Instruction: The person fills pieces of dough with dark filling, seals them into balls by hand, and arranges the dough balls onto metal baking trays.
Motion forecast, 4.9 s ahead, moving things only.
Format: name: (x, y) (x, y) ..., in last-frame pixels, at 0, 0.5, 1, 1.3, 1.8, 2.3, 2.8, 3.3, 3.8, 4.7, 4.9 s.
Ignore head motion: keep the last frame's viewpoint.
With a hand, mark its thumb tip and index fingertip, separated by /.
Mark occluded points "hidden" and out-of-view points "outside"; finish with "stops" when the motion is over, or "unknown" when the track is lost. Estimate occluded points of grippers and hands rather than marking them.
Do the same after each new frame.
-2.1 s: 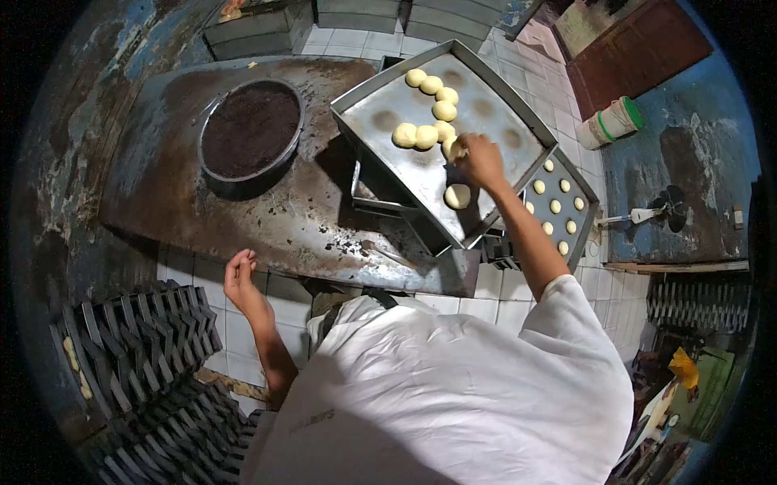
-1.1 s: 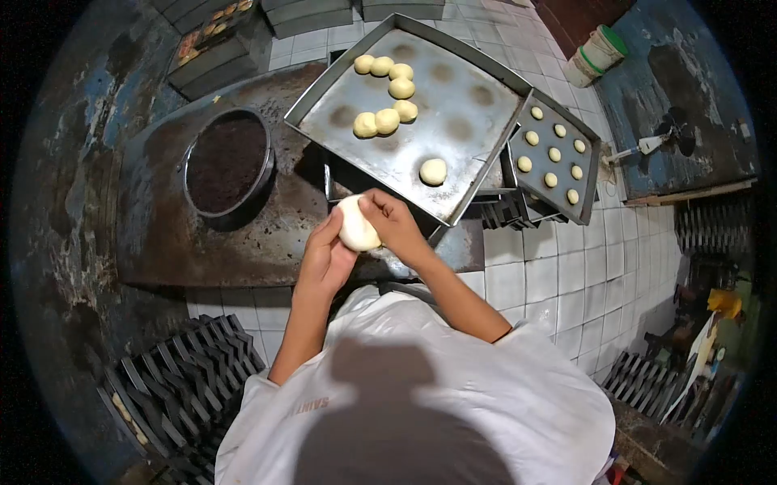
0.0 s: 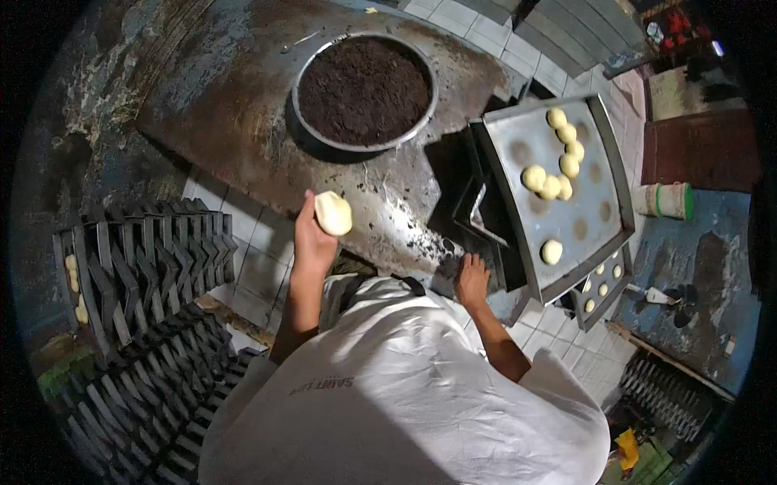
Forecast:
pale dough ball: (333, 213) (276, 164) (287, 164) (373, 189) (459, 275) (445, 285) (364, 296) (317, 310) (301, 306) (388, 273) (452, 280)
small metal spoon: (441, 248) (379, 190) (300, 122) (384, 203) hidden hidden hidden hidden hidden hidden hidden
left hand: (306, 194)/(324, 192) (258, 150)/(268, 149) (267, 151)/(279, 149) (353, 170)/(371, 167) (438, 247)/(465, 254) (436, 302)/(442, 269) (349, 296)/(363, 273) (311, 286)/(332, 280) (274, 305)/(302, 278) (387, 236)/(394, 250) (454, 265)/(459, 275)
right hand: (462, 266)/(466, 257) (342, 124)/(336, 106) (334, 130)/(342, 138) (390, 213)/(396, 212) (478, 278)/(481, 273) (450, 310)/(461, 276) (378, 317)/(383, 298) (318, 332)/(331, 304) (312, 302)/(321, 286) (384, 300)/(392, 280) (447, 288)/(463, 273)

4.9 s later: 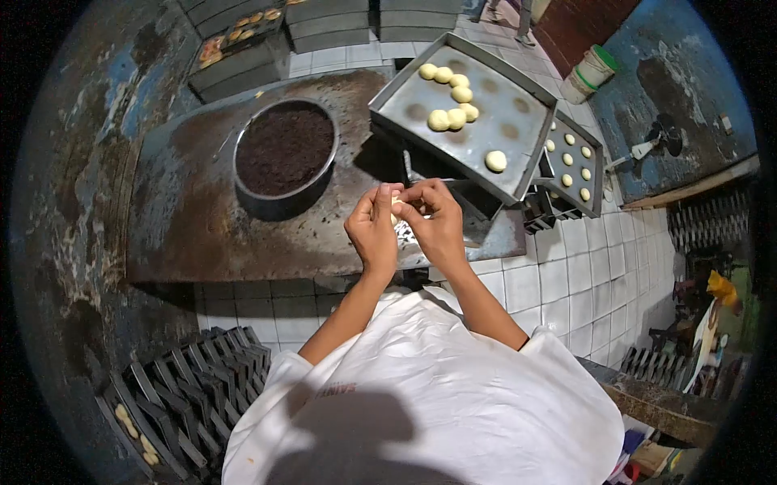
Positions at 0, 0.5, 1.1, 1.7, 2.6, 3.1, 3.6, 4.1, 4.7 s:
pale dough ball: (396, 205) (512, 139) (510, 135) stops
pale dough ball: (469, 113) (469, 113) (469, 113) (494, 116) (422, 200) (308, 238) (251, 249) (305, 201) (421, 210)
small metal spoon: hidden hidden (462, 224) hidden hidden (384, 195) (350, 195) (312, 197) hidden
left hand: (381, 186)/(396, 196) (439, 173)/(443, 167) (330, 251)/(334, 246) (379, 185)/(381, 182) (403, 185)/(417, 181) (289, 222)/(298, 222) (225, 249)/(236, 240) (277, 197)/(288, 188) (388, 194)/(416, 190)
right hand: (398, 214)/(404, 197) (513, 149)/(514, 131) (494, 108)/(502, 98) (506, 110)/(503, 111) (444, 171)/(414, 190) (404, 209)/(403, 200) (278, 181)/(275, 178) (322, 204)/(329, 200) (435, 198)/(426, 194)

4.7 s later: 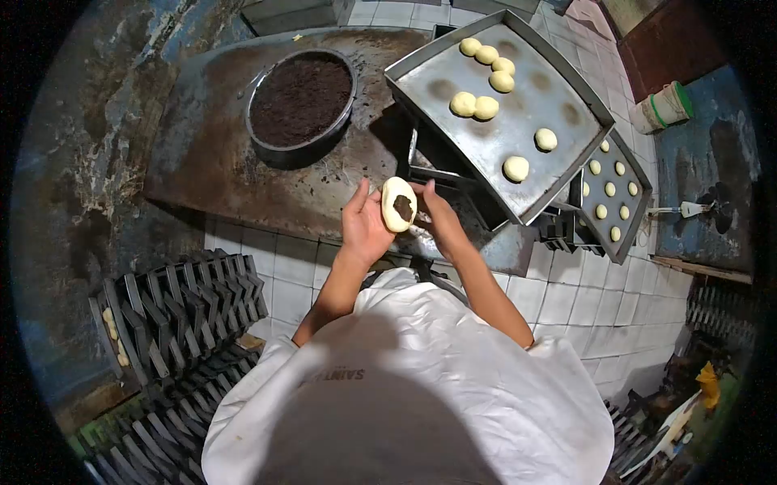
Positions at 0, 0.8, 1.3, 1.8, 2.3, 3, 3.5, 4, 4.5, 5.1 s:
pale dough ball: (398, 204) (359, 185) (309, 179) (266, 177) (268, 178) (393, 167) (568, 114) stops
pale dough ball: (484, 108) (484, 108) (484, 108) (484, 108) (484, 108) (484, 108) (484, 108) (484, 108) (484, 108) (487, 159)
left hand: (361, 179)/(397, 181) (341, 181)/(342, 168) (287, 172)/(294, 152) (238, 171)/(254, 155) (248, 170)/(265, 159) (384, 135)/(407, 151) (416, 148)/(426, 146) (312, 200)/(319, 194) (313, 192)/(318, 185) (472, 149)/(479, 146)
right hand: (420, 194)/(415, 186) (369, 209)/(367, 182) (309, 178)/(314, 166) (265, 176)/(274, 163) (263, 175)/(269, 166) (396, 162)/(426, 147) (563, 121)/(569, 110) (566, 98)/(574, 92) (515, 99)/(518, 80) (519, 152)/(499, 148)

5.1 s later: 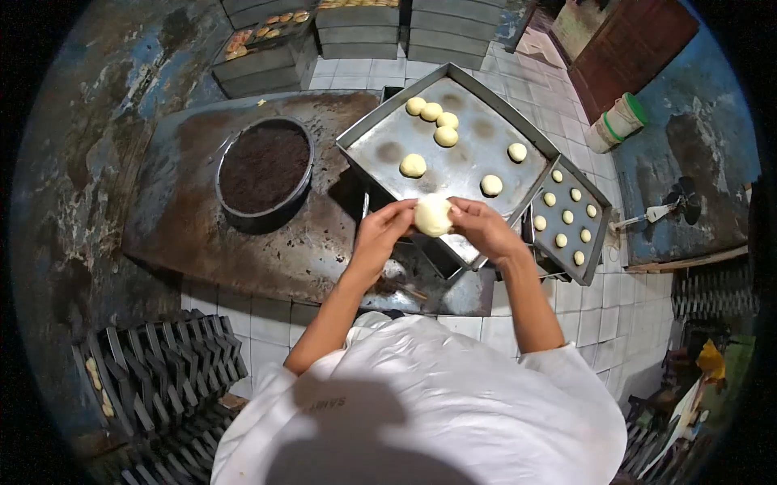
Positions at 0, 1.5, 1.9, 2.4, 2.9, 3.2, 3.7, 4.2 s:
pale dough ball: (432, 215) (224, 268) (217, 257) (266, 229) (346, 255) (355, 267) (326, 256) (285, 252)
small metal spoon: (407, 290) (299, 225) (288, 227) (273, 229) hidden hidden hidden hidden
left hand: (409, 211)/(417, 206) (199, 258)/(207, 255) (191, 250)/(198, 246) (232, 219)/(242, 213) (304, 234)/(335, 231) (344, 256)/(352, 253) (312, 259)/(307, 243) (254, 260)/(263, 235)
right hand: (451, 207)/(435, 206) (305, 231)/(305, 222) (255, 206)/(253, 199) (268, 235)/(275, 234) (398, 274)/(404, 273) (359, 273)/(356, 252) (334, 270)/(330, 251) (267, 259)/(274, 244)

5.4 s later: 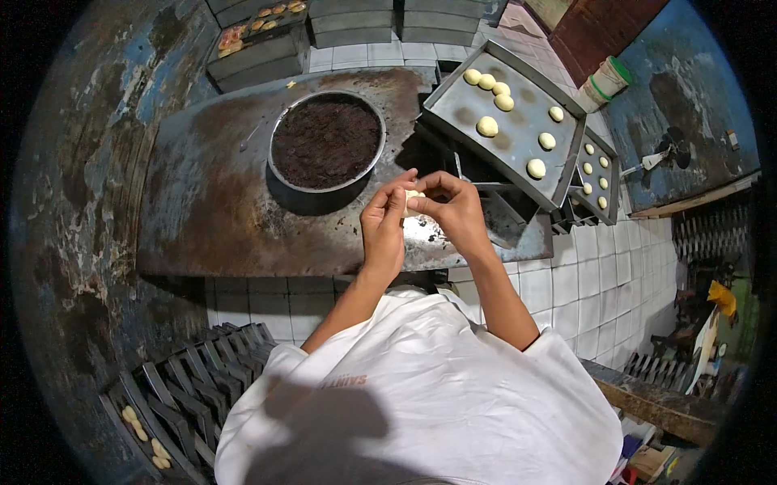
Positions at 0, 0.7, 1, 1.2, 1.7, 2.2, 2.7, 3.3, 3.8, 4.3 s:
pale dough ball: (413, 200) (499, 157) (522, 146) (503, 141) stops
pale dough ball: (487, 126) (487, 126) (487, 126) (487, 126) (487, 126) (506, 122) (484, 195) (350, 234) (292, 233) (361, 193)
small metal spoon: hidden hidden hidden hidden hidden hidden hidden (429, 195) (403, 191) (374, 187)
left hand: (401, 188)/(416, 184) (518, 175)/(524, 185) (490, 181)/(486, 176) (429, 214)/(428, 209) (408, 232)/(408, 226) (496, 145)/(490, 140) (480, 177)/(485, 174) (324, 227)/(335, 221) (271, 230)/(277, 226) (337, 188)/(349, 179)
right hand: (408, 203)/(417, 199) (510, 192)/(496, 187) (530, 155)/(524, 138) (508, 160)/(508, 134) (491, 125)/(497, 101) (519, 108)/(513, 117) (486, 170)/(480, 185) (448, 206)/(447, 199) (326, 176)/(329, 174) (382, 199)/(387, 198)

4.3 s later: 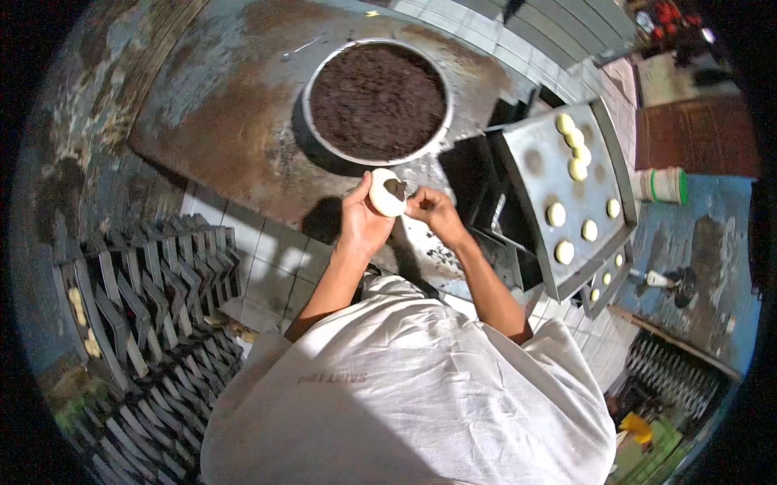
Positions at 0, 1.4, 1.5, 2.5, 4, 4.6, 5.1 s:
pale dough ball: (387, 193) (494, 281) (478, 279) (429, 266) hidden (541, 165) (547, 172)
small metal spoon: (404, 198) hidden hidden (490, 290) stops
left hand: (364, 177)/(382, 173) (480, 293)/(484, 262) (470, 291)/(477, 261) (419, 246)/(435, 242) (506, 254)/(512, 262) (410, 266)/(413, 255) (403, 273)/(405, 264)
right hand: (405, 211)/(412, 211) (494, 296)/(509, 267) (491, 290)/(498, 269) (434, 270)/(451, 253) (499, 267)/(502, 244) (537, 177)/(543, 158) (557, 155)/(566, 142)

